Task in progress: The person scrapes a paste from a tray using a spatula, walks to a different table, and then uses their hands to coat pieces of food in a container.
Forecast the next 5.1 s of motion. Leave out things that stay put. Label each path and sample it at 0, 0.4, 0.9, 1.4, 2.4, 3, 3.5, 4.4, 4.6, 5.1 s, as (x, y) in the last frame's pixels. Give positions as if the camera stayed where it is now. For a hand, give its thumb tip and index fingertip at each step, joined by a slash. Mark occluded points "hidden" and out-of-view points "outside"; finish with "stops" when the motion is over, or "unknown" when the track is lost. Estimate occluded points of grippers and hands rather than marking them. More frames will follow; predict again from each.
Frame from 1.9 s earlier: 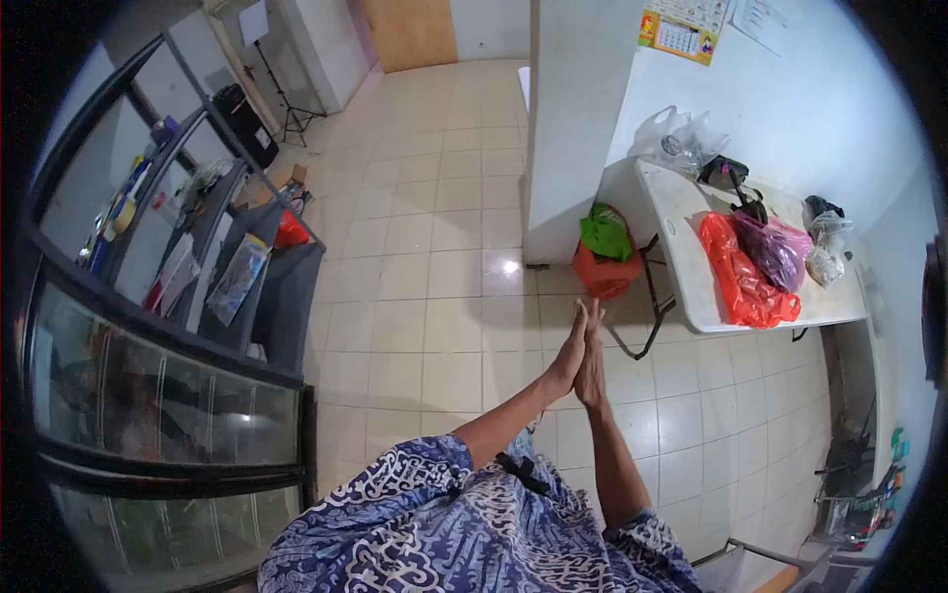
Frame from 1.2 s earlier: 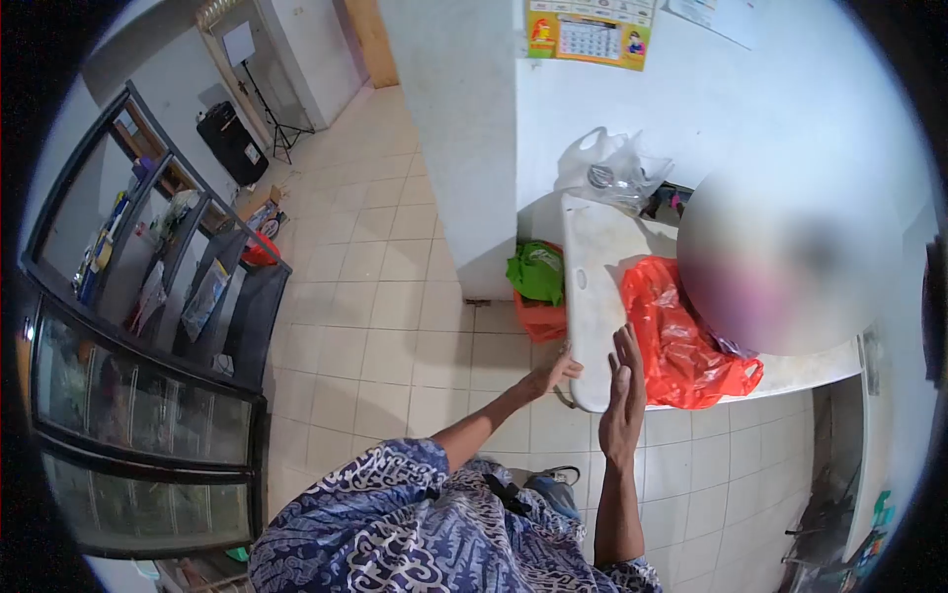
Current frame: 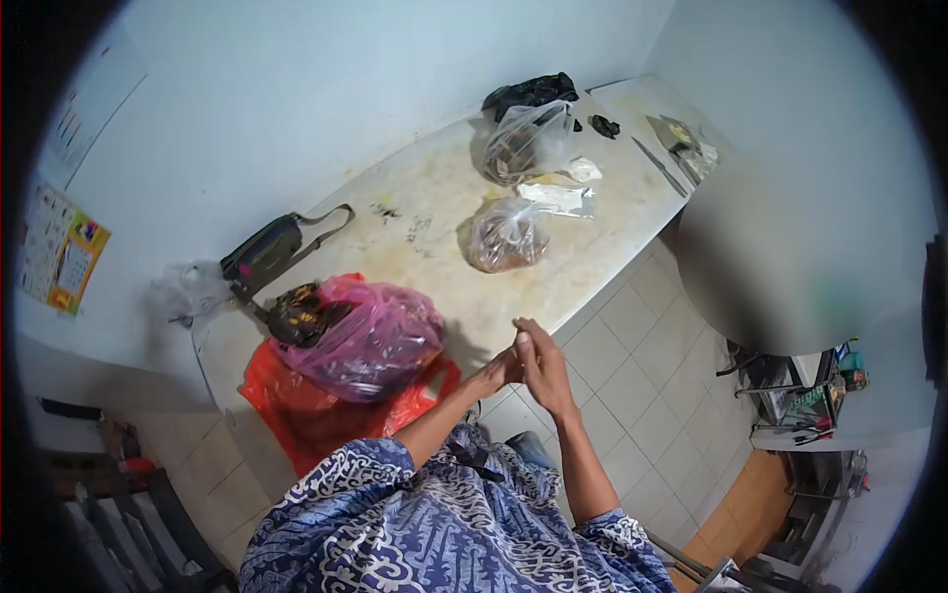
left hand: (522, 338)/(542, 350) (599, 268)/(606, 271) (685, 206)/(676, 208) (671, 148)/(686, 160) (690, 168)/(687, 172) (704, 184)/(701, 188) (702, 183)/(696, 184) (704, 174)/(698, 175) (725, 153)/(723, 153) (778, 90)/(784, 85)
right hand: (523, 338)/(521, 321) (626, 272)/(613, 268) (698, 201)/(677, 201) (688, 162)/(683, 146) (737, 170)/(736, 171) (716, 190)/(715, 190) (730, 185)/(727, 180) (724, 187)/(721, 179) stops

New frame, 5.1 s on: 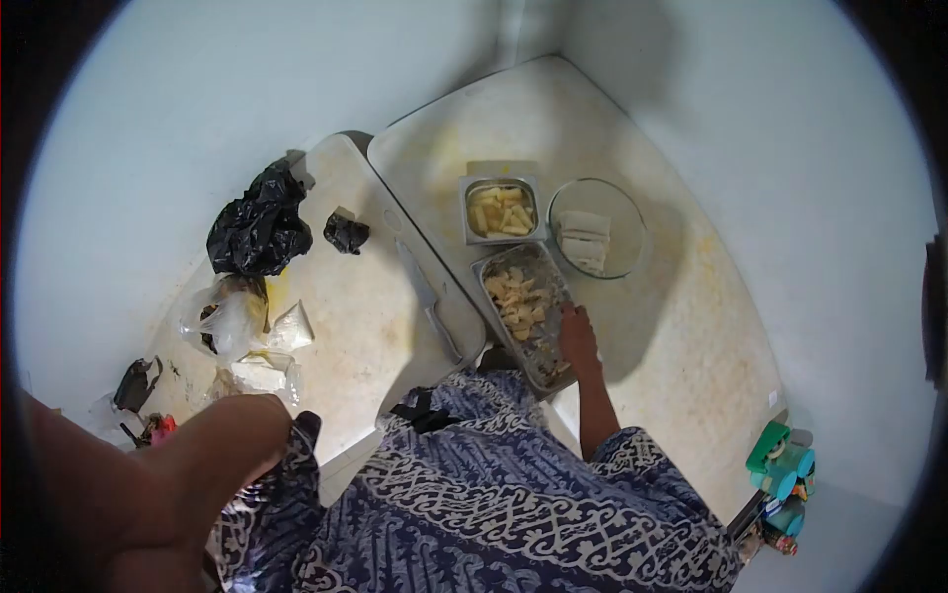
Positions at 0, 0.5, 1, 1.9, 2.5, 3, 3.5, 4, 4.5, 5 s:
small metal spatula: (558, 296) (558, 293) (555, 291) (547, 272) (556, 297) (560, 306) (554, 324) (542, 319) (542, 339) (549, 338)
left hand: (348, 516)/(335, 574) (322, 570)/outside (379, 504)/(371, 528) (488, 304)/(481, 297) (490, 311)/(478, 297) (492, 330)/(471, 309) (488, 329)/(458, 287) stops
right hand: (568, 322)/(567, 309) (570, 320)/(570, 307) (570, 316)/(568, 305) (555, 300)/(555, 285) (567, 329)/(560, 312) (566, 336)/(566, 321) (562, 353)/(562, 336) (549, 345)/(545, 325) (545, 350)/(542, 336) (528, 326)/(519, 316)

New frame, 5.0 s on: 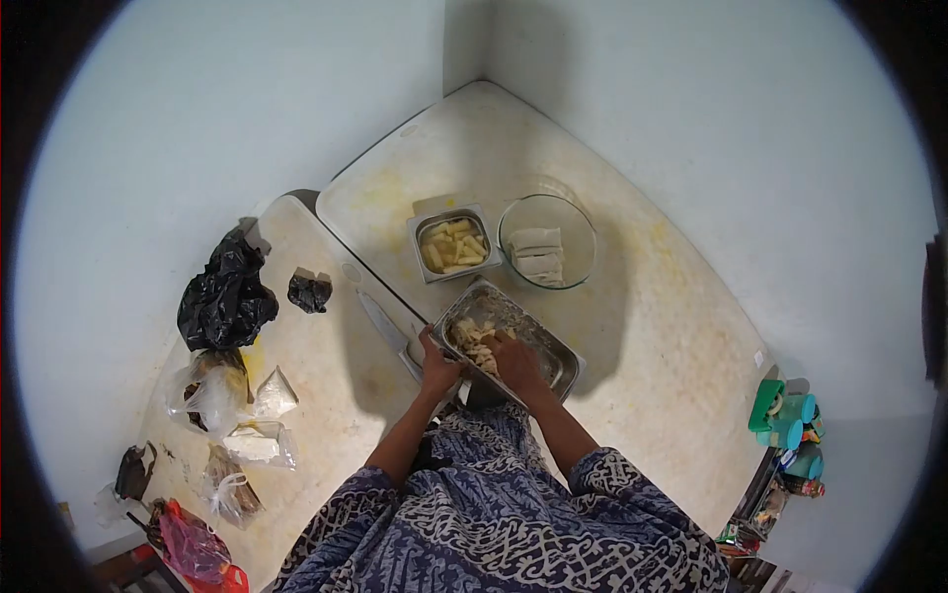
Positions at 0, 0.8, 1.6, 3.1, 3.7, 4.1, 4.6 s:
right hand: (500, 350)/(490, 342) (550, 368)/(548, 363) (521, 356)/(516, 344) (512, 341)/(505, 319) (529, 337)/(526, 320) (525, 359)/(519, 344) (518, 359)/(514, 344)

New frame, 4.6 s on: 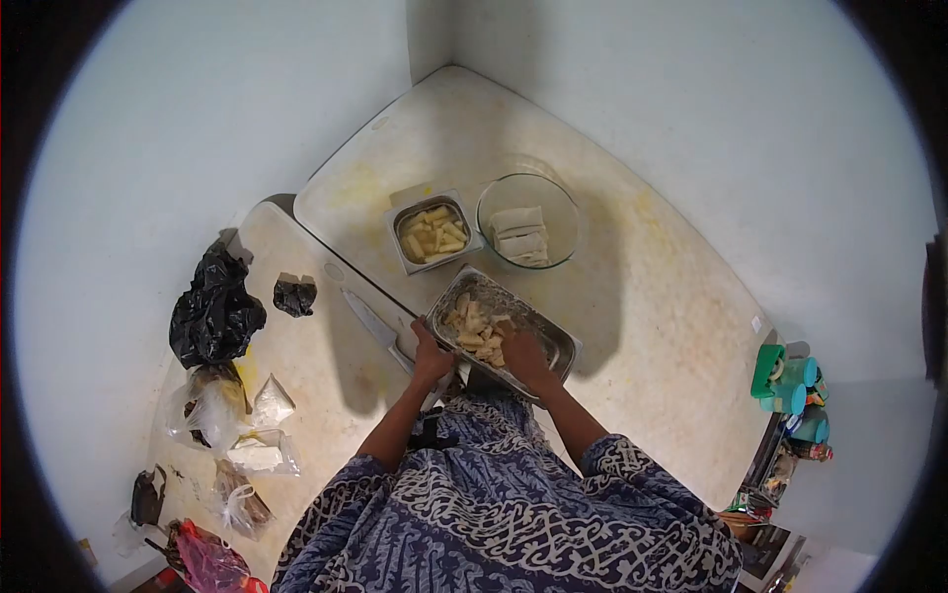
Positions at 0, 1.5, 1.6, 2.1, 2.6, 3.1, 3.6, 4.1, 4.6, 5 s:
small metal spatula: hidden hidden hidden (534, 347) (520, 356) (514, 360) (520, 355) (514, 357) (509, 362) (540, 358)
right hand: (508, 344)/(503, 328) (521, 323)/(518, 313) (519, 323)/(515, 312) (544, 362)/(543, 347) (535, 364)/(529, 347) (537, 371)/(529, 356) (529, 360)/(527, 344) (534, 371)/(530, 358) (527, 372)/(517, 355) (554, 371)/(551, 357)

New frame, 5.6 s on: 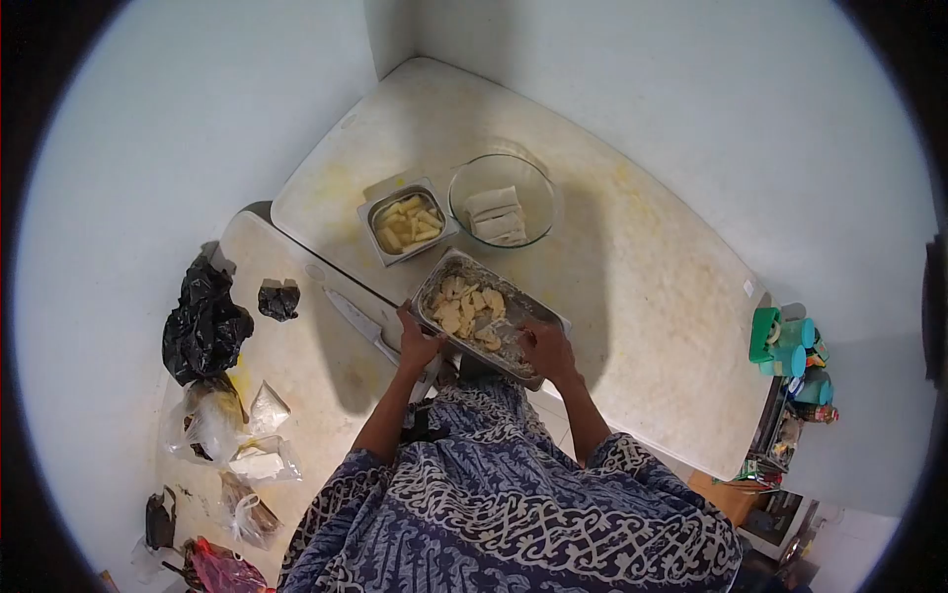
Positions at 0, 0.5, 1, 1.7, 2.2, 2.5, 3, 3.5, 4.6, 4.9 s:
small metal spatula: (510, 332) (521, 324) (513, 348) (506, 342) (509, 341) (506, 339) (511, 324) (514, 308) (510, 315) (504, 336)
right hand: (525, 339)/(520, 330) (531, 337)/(529, 325) (527, 357)/(527, 344) (519, 344)/(518, 332) (520, 344)/(517, 330) (519, 345)/(516, 331) (522, 334)/(524, 319) (527, 337)/(524, 311) (521, 329)/(516, 311) (531, 350)/(519, 333)

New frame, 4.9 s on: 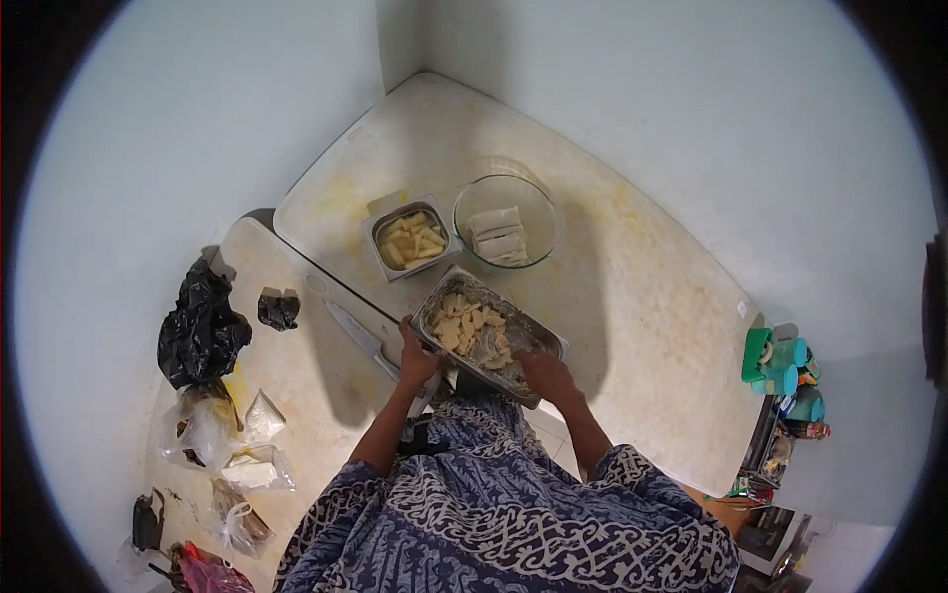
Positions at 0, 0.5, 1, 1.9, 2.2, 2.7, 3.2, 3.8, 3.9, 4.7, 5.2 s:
small metal spatula: (504, 354) (511, 326) (503, 320) (531, 361) (520, 354) (522, 356) (533, 347) (509, 333) (509, 330) (516, 331) (507, 326)
right hand: (530, 369)/(518, 352) (522, 343)/(518, 323) (519, 330)/(517, 317) (541, 366)/(542, 352) (529, 363)/(528, 349) (533, 367)/(532, 348) (542, 360)/(546, 349) (524, 354)/(518, 333) (525, 347)/(519, 332) (539, 346)/(532, 338) (519, 339)/(518, 326)

